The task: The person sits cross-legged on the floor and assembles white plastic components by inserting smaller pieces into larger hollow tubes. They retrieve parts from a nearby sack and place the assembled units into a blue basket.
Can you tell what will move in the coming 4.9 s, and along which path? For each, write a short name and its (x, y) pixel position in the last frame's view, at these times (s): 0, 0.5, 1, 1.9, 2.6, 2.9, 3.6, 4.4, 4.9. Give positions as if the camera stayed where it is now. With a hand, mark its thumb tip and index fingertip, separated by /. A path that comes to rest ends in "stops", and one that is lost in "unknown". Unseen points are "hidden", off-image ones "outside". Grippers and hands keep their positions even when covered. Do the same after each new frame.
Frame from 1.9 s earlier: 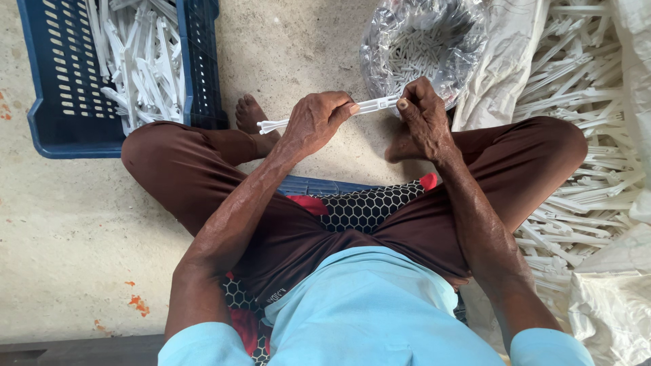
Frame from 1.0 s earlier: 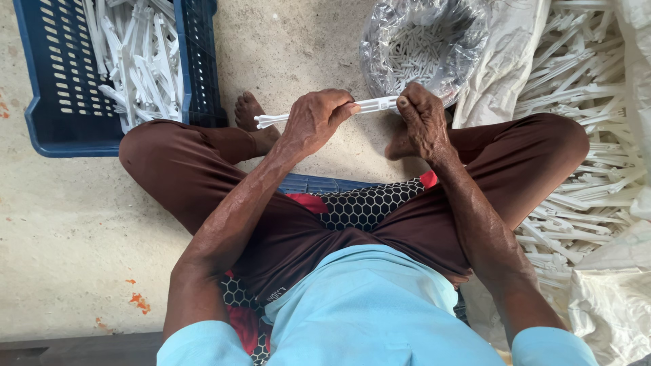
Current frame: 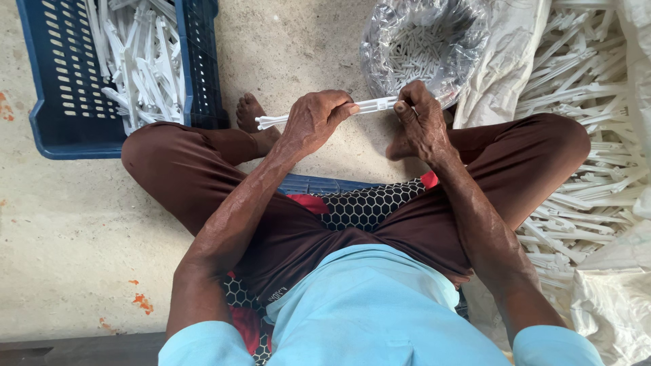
long white plastic lever arm: (331, 112) (327, 112) (325, 111) (325, 111) (321, 111) (321, 110) (320, 110) (319, 109) (222, 39)
left hand: (357, 111)/(347, 115) (356, 111)/(346, 114) (356, 111)/(344, 115) (356, 110)/(344, 113) (357, 110)/(343, 112) (357, 108)/(343, 111) (357, 110)/(342, 110) (357, 109)/(341, 111) (243, 30)/(234, 26)
right hand: (398, 105)/(405, 109) (398, 105)/(403, 109) (396, 104)/(402, 109) (393, 101)/(403, 109) (390, 98)/(400, 111) (390, 94)/(399, 110) (393, 93)/(394, 119) (391, 89)/(397, 112) (421, 85)/(418, 102)

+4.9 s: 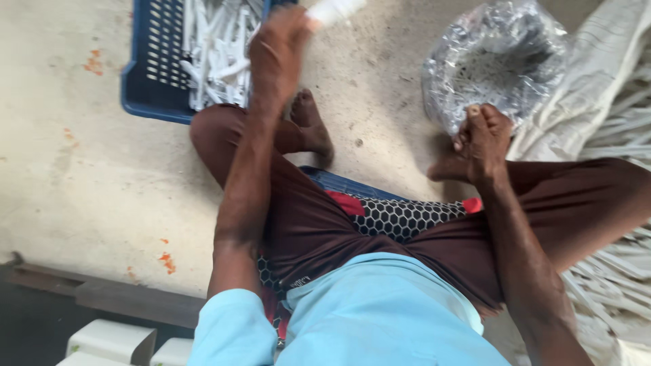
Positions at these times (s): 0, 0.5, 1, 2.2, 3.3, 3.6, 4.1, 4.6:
long white plastic lever arm: hidden hidden hidden hidden (353, 52) outside (366, 21) hidden
long white plastic lever arm: hidden hidden hidden hidden (348, 68) (292, 23) (362, 15) hidden
left hand: (311, 28)/(303, 24) (309, 45)/(304, 19) (360, 66)/(349, 50) (375, 70)/(368, 56) (372, 36)/(363, 25) outside (319, 51)/(322, 48) (317, 85)/(317, 79)
right hand: (471, 104)/(465, 120) (466, 101)/(467, 82) (634, 255)/(615, 255) (505, 244)/(513, 240) (353, 111)/(363, 83) (436, 87)/(441, 86) (376, 94)/(383, 73) (354, 100)/(359, 84)

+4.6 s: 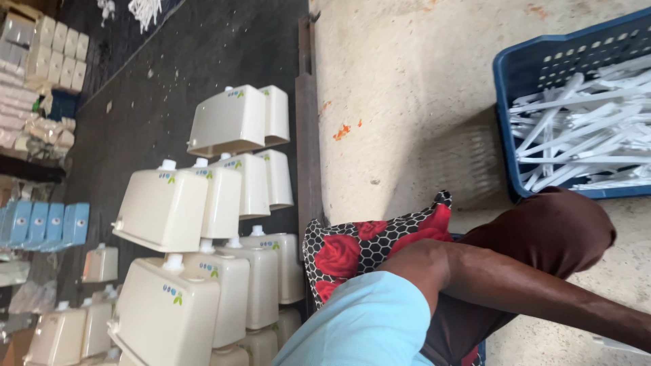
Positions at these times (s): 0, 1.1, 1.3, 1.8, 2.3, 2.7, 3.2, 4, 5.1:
left hand: (606, 237)/(612, 229) outside outside outside outside outside outside outside outside
right hand: (591, 242)/(616, 236) outside outside outside outside outside outside outside outside

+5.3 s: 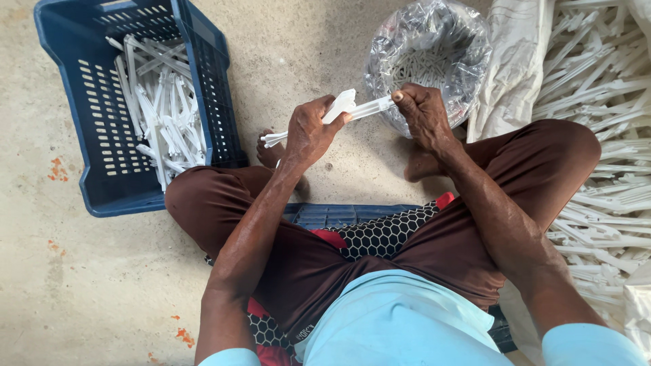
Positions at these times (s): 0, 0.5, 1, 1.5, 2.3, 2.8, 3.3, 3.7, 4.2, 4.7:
long white plastic lever arm: (330, 120) (329, 121) (327, 121) (326, 120) (324, 118) (321, 119) (144, 86) hidden hidden hidden
long white plastic lever arm: (320, 125) (317, 129) (315, 129) (315, 128) (314, 127) (313, 128) (141, 72) (199, 61) (317, 122) (325, 114)
handful of small white plastic pins: hidden hidden hidden hidden hidden hidden (409, 120) (405, 106) (413, 114) (412, 116)
left hand: (349, 116)/(344, 109) (349, 116)/(345, 108) (349, 117)/(342, 108) (348, 117)/(342, 105) (346, 116)/(339, 105) (345, 116)/(338, 110) (157, 57)/(141, 52) (220, 55)/(198, 40) (340, 106)/(344, 92) (345, 104)/(343, 101)
right hand: (392, 95)/(401, 111) (392, 93)/(398, 110) (389, 95)/(398, 112) (394, 94)/(400, 112) (393, 95)/(401, 109) (389, 89)/(395, 114) (404, 102)/(401, 100) (399, 90)/(396, 87) (404, 85)/(399, 84) (398, 91)/(392, 83)

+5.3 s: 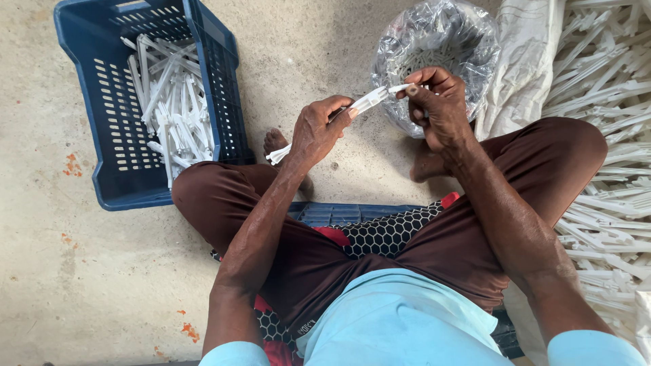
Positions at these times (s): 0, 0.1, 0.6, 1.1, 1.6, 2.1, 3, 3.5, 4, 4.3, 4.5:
small white plastic pin: (400, 88) (395, 92) (386, 102) hidden hidden hidden hidden hidden hidden hidden hidden
left hand: (356, 113)/(354, 107) (356, 115)/(354, 108) (360, 118)/(359, 117) (359, 118)/(357, 117) (359, 118)/(358, 118) (358, 119)/(358, 118) (359, 123)/(358, 121) stops
right hand: (410, 85)/(411, 83) (406, 89)/(407, 87) (393, 95)/(396, 100) (393, 94)/(398, 104) (394, 91)/(400, 110) (390, 96)/(397, 113) (392, 102)/(398, 113) (391, 105)/(398, 115) (389, 106)/(397, 118) (389, 111)/(397, 117) (386, 106)/(396, 121)

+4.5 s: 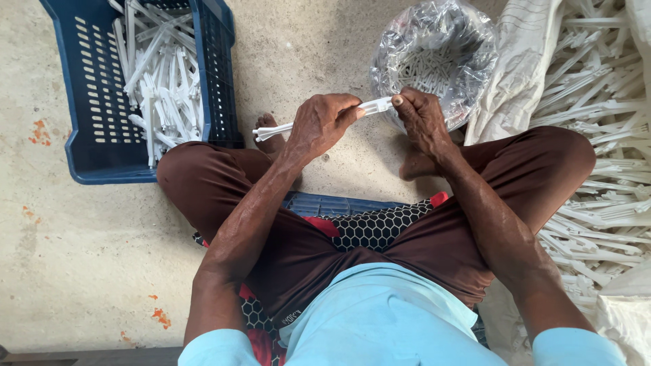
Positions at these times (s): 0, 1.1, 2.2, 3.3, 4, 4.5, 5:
long white plastic lever arm: (325, 118) (321, 119) (321, 119) (319, 117) (320, 115) (281, 93) hidden
handful of small white plastic pins: hidden hidden hidden hidden hidden (424, 122) (480, 118)
left hand: (362, 114)/(358, 113) (361, 114)/(356, 111) (360, 112)/(355, 111) (363, 110)/(352, 111) (365, 108)/(354, 106) (311, 79)/(306, 78) (265, 43)/(247, 11)
right hand: (392, 98)/(398, 115) (390, 97)/(396, 115) (390, 102)/(399, 101) (391, 88)/(395, 111) (392, 90)/(396, 110) (415, 92)/(413, 105) (493, 74)/(478, 85)

